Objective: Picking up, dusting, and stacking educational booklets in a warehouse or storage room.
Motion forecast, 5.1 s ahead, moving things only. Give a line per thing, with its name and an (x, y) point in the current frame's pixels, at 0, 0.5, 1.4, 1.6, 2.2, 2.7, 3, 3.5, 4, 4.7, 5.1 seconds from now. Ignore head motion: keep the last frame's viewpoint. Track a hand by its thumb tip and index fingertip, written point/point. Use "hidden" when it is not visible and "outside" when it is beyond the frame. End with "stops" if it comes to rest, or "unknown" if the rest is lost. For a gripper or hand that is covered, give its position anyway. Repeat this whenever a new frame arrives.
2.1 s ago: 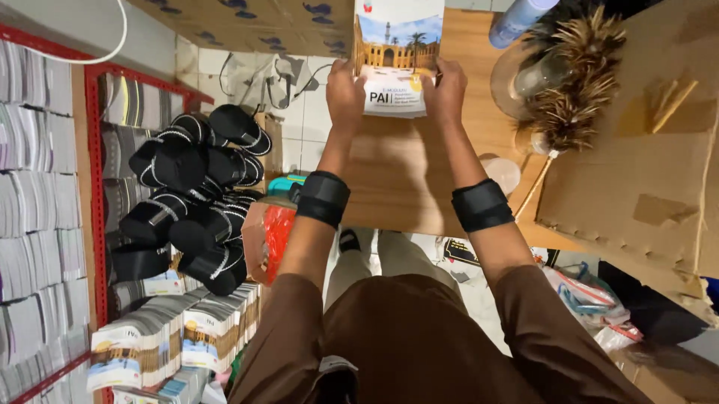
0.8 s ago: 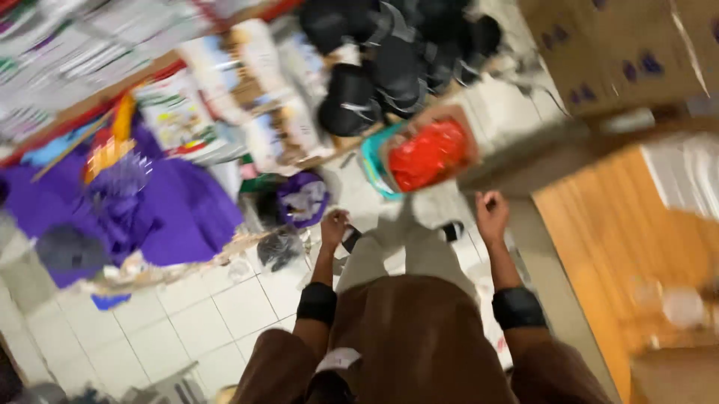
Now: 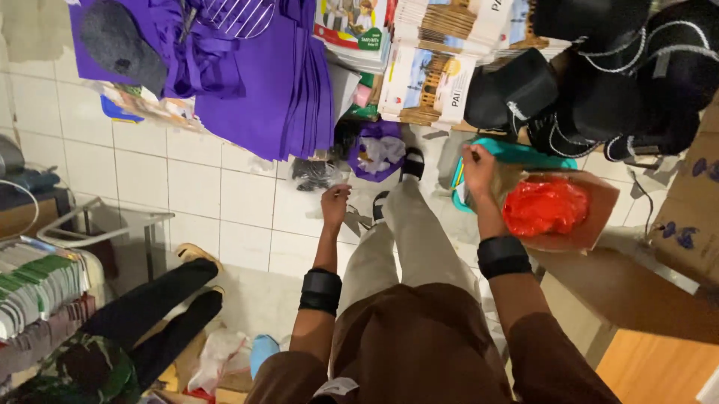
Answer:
white PAI booklet with mosque cover: (425, 83) (422, 94) (424, 113) (427, 131) (457, 224) (605, 344) (643, 403) outside (662, 402) outside (716, 384)
left hand: (345, 189)/(351, 186) (382, 122)/(385, 137) (410, 134)/(412, 135) (414, 139)/(413, 141) (429, 209)/(441, 199) (587, 322)/(613, 299) (649, 395)/(676, 375) outside (670, 395)/(691, 384) (718, 355)/outside (716, 355)/outside
right hand: (464, 145)/(466, 156) (449, 121)/(462, 112) (432, 148)/(472, 132) (455, 160)/(472, 156) (491, 253)/(496, 232) (583, 380)/(601, 375) outside outside outside outside outside

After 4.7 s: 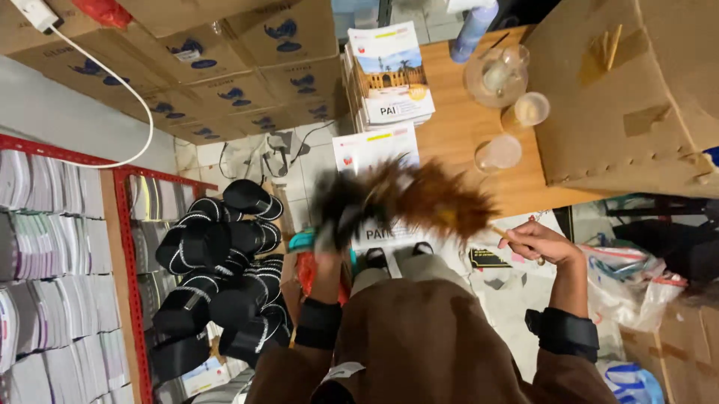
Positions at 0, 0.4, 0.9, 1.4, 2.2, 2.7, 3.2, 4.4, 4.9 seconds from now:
white PAI booklet with mosque cover: (380, 189) (385, 200) (386, 190) (403, 192) (422, 196) (408, 194) (405, 198) stops
brown feather duster: (418, 202) (466, 112) (424, 188) (557, 66) (535, 83) stops
left hand: (357, 226)/(349, 207) (361, 217)/(357, 203) (372, 209)/(368, 191) (389, 207)/(379, 187) (406, 211)/(392, 192) (391, 203)/(384, 194) (386, 212)/(380, 198) (369, 228)/(365, 219) (362, 302)/(360, 295)
right hand: (512, 228)/(504, 247) (516, 199)/(505, 212) (510, 216)/(505, 229) (542, 148)/(535, 149) (486, 172)/(481, 168) (438, 182)/(427, 187) (426, 205)/(422, 196) (423, 205)/(431, 190) (452, 244)/(449, 237)

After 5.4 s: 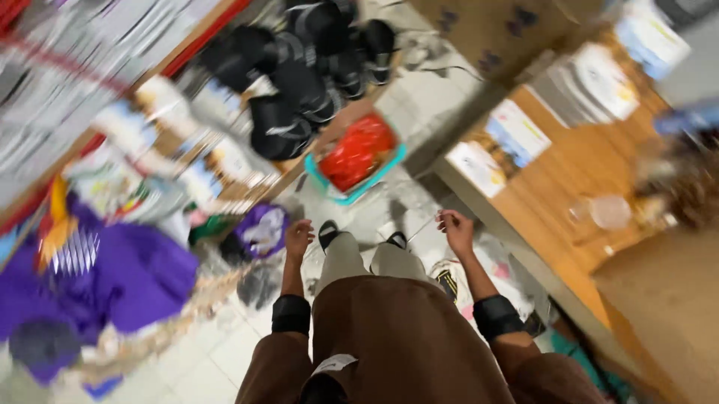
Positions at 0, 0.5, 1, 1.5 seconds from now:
left hand: (308, 222)/(311, 219) (244, 243)/(247, 242) (224, 230)/(226, 225) (228, 203)/(225, 206)
right hand: (445, 212)/(439, 212) (328, 181)/(325, 183) (247, 174)/(246, 174) (268, 166)/(265, 155)

